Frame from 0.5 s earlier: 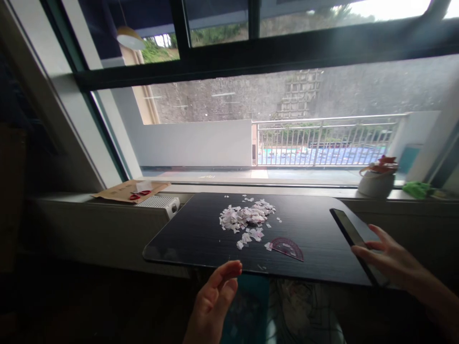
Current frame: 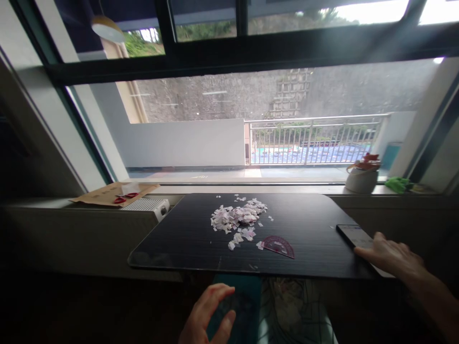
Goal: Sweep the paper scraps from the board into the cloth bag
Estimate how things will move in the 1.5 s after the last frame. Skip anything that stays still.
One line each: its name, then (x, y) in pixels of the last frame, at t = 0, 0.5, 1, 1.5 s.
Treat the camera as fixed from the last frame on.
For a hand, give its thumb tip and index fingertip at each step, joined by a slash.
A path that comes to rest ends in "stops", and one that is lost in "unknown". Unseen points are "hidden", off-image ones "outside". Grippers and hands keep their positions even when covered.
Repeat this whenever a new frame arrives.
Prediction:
patterned cloth bag: (294, 311) (294, 311) (294, 311) (290, 322)
right hand: (354, 231)/(370, 244) (299, 244)/(298, 228) (280, 244)/(279, 241) (284, 244)/(281, 234)

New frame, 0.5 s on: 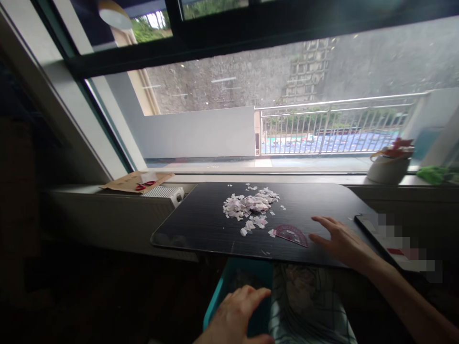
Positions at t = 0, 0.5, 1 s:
left hand: outside/(269, 295) outside/(285, 335) outside/(277, 338)
right hand: (312, 233)/(311, 218) (292, 232)/(291, 229) (296, 232)/(293, 223)

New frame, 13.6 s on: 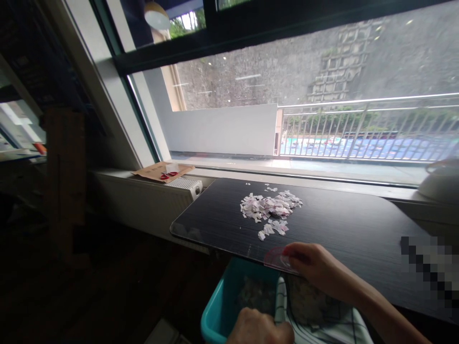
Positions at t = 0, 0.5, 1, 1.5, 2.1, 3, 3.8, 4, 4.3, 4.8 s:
pink plastic protractor: (280, 259) (273, 233) (280, 235) (273, 240) (286, 240) (303, 249) (295, 248) (294, 269) (291, 242) (294, 264)
right hand: (292, 253)/(284, 255) (280, 235)/(275, 236) (285, 236)/(279, 237) (285, 241)/(276, 242) (295, 239)/(286, 240) (313, 249)/(304, 250) (305, 249)/(297, 253) (310, 263)/(303, 272) (302, 241)/(294, 244) (308, 260)/(302, 268)

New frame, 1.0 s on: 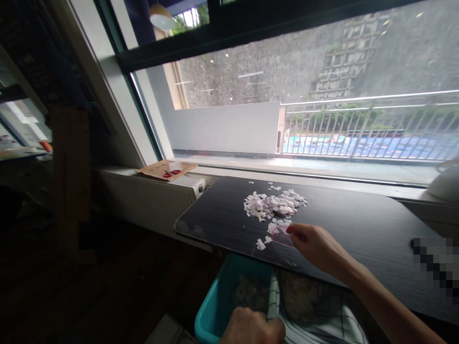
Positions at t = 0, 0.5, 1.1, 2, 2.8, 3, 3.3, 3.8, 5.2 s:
pink plastic protractor: (284, 234) (277, 240) (290, 240) (307, 249) (299, 248) (299, 269) (295, 242) (299, 264) (277, 245)
left hand: outside/(274, 338) outside/(272, 336) outside/(268, 338) outside/(269, 336) outside/(268, 338) outside/(268, 339) outside/(268, 338) outside/(266, 340) outside/(269, 329)
right hand: (290, 236)/(283, 236) (289, 241)/(280, 242) (300, 239)/(291, 239) (319, 249)/(309, 250) (310, 249)/(301, 253) (315, 263)/(308, 272) (307, 241)/(298, 243) (314, 260)/(307, 268) (286, 242)/(279, 247)

